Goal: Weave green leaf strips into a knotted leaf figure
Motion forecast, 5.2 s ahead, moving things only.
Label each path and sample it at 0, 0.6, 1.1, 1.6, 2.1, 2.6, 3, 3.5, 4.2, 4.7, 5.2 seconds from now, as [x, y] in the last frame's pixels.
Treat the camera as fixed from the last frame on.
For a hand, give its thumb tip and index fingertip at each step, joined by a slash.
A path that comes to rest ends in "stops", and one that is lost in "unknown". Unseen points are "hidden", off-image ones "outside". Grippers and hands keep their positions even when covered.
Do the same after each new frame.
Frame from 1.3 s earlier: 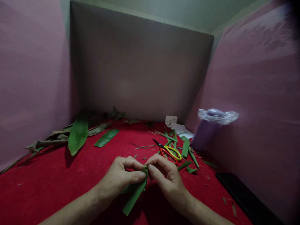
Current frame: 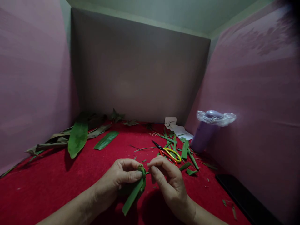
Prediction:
knotted green leaf figure: [137, 187] [138, 187] [139, 187] [140, 182] [139, 180] [139, 187] [140, 189] [138, 187] [135, 179] [137, 181] [137, 184]
left hand: [144, 174]/[143, 173] [142, 176]/[142, 174] [144, 176]/[144, 175] [144, 173]/[143, 171] [146, 169]/[144, 169] [148, 174]/[150, 174] [148, 175]/[153, 176] [146, 172]/[149, 173] [142, 164]/[142, 166] [143, 166]/[144, 168] [145, 169]/[145, 171]
right hand: [153, 169]/[149, 170] [152, 179]/[147, 175] [153, 181]/[148, 177] [151, 177]/[147, 174] [154, 171]/[149, 174] [150, 171]/[148, 170] [154, 170]/[149, 176] [157, 168]/[150, 166] [146, 170]/[148, 162] [146, 170]/[148, 175] [146, 171]/[147, 173]

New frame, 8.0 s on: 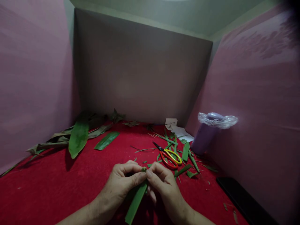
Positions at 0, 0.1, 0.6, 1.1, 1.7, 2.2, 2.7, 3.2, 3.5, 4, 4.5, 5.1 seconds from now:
knotted green leaf figure: [139, 193] [139, 192] [137, 188] [140, 191] [130, 174] [131, 176] [131, 183] [132, 186] stops
wooden toothpick: hidden hidden hidden hidden [162, 173] [154, 167] [146, 161] [145, 169] stops
left hand: [148, 172]/[149, 182] [148, 172]/[148, 182] [148, 171]/[147, 178] [150, 172]/[150, 180] [139, 158]/[138, 160] [139, 160]/[139, 162] [142, 166]/[141, 172] [144, 168]/[143, 176] stops
right hand: [147, 170]/[150, 181] [148, 171]/[150, 180] [146, 171]/[150, 181] [147, 171]/[151, 183] [171, 142]/[171, 148] [164, 174]/[156, 173] [154, 164]/[149, 166] [153, 173]/[148, 173] stops

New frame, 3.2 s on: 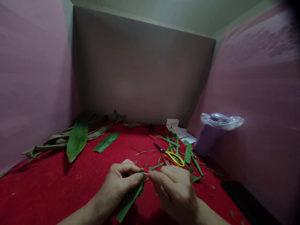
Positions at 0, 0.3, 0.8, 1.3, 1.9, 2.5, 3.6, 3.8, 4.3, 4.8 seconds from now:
knotted green leaf figure: [133, 193] [133, 194] [132, 195] [133, 196] [133, 196] [133, 197] [132, 198] stops
right hand: [155, 179]/[149, 178] [155, 177]/[149, 178] [155, 177]/[149, 178] [155, 178]/[148, 178] [155, 179]/[148, 177] [155, 180]/[147, 178] [154, 179]/[148, 181] [154, 179]/[148, 181] [155, 179]/[148, 181] [155, 181]/[149, 186]

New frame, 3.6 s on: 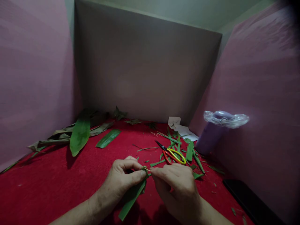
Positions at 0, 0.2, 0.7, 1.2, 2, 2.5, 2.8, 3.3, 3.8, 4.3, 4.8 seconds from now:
knotted green leaf figure: [134, 193] [134, 192] [134, 193] [135, 194] [135, 194] [136, 195] [135, 194] [135, 193] [135, 197] [146, 171] [141, 168]
wooden toothpick: [148, 170] [148, 170] [148, 170] [149, 172] [149, 172] [149, 173] [149, 172] [149, 172] [149, 173] [154, 172] [156, 179]
left hand: [149, 172]/[147, 179] [148, 172]/[146, 179] [149, 172]/[147, 179] [147, 173]/[148, 181] [149, 173]/[147, 181] [148, 173]/[148, 183] [149, 173]/[147, 182] [149, 174]/[146, 182] [148, 174]/[146, 185] [142, 167]/[151, 169] [141, 174]/[153, 175]
right hand: [156, 175]/[150, 177] [156, 175]/[150, 176] [157, 175]/[150, 176] [157, 176]/[151, 181] [158, 177]/[154, 184] [156, 179]/[152, 183] [156, 180]/[152, 184] [156, 179]/[152, 183] [157, 180]/[152, 184] [167, 179]/[158, 176] [169, 184]/[159, 183]

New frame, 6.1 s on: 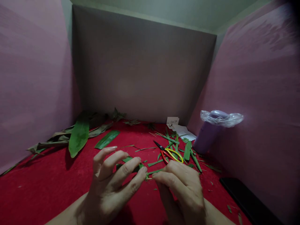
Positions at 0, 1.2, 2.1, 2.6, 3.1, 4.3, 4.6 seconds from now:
knotted green leaf figure: [136, 167] [144, 173] [139, 195] [138, 197] [140, 203] [140, 209] [139, 206]
wooden toothpick: [150, 179] [151, 169] [158, 198] [167, 182] hidden hidden hidden
left hand: [136, 174]/[148, 174] [144, 172]/[152, 175] [149, 177]/[150, 185] [147, 177]/[150, 185] [148, 186]/[149, 197] [150, 192]/[150, 200] [149, 189]/[151, 195]
right hand: [162, 181]/[153, 183] [162, 172]/[156, 176] [151, 178]/[148, 182] [155, 172]/[153, 173] [148, 167]/[151, 177] [145, 174]/[153, 183] [149, 162]/[152, 173]

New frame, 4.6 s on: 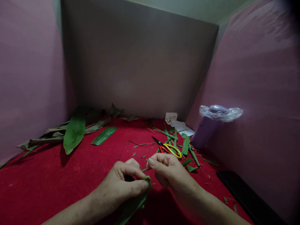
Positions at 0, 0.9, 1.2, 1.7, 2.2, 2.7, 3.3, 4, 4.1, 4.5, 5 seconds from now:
knotted green leaf figure: [137, 202] [121, 162] [121, 160] [122, 162] [123, 164] [123, 165] [122, 165] [122, 166] [122, 165] [121, 160] [126, 153]
left hand: [147, 184]/[149, 190] [127, 145]/[127, 147] [124, 142]/[124, 145] [125, 144]/[126, 149] [127, 145]/[127, 147] [127, 145]/[127, 146] [127, 145]/[127, 146] [128, 145]/[127, 146] [127, 143]/[127, 144] [127, 141]/[127, 142] [121, 136]/[127, 137]
right hand: [147, 158]/[151, 168] [138, 166]/[136, 179] [118, 171]/[126, 187] [121, 178]/[127, 192] [121, 181]/[127, 195] [120, 183]/[127, 195] [120, 185]/[127, 199] [119, 189]/[127, 204] [119, 188]/[126, 204] [122, 177]/[126, 189] [131, 167]/[131, 176]

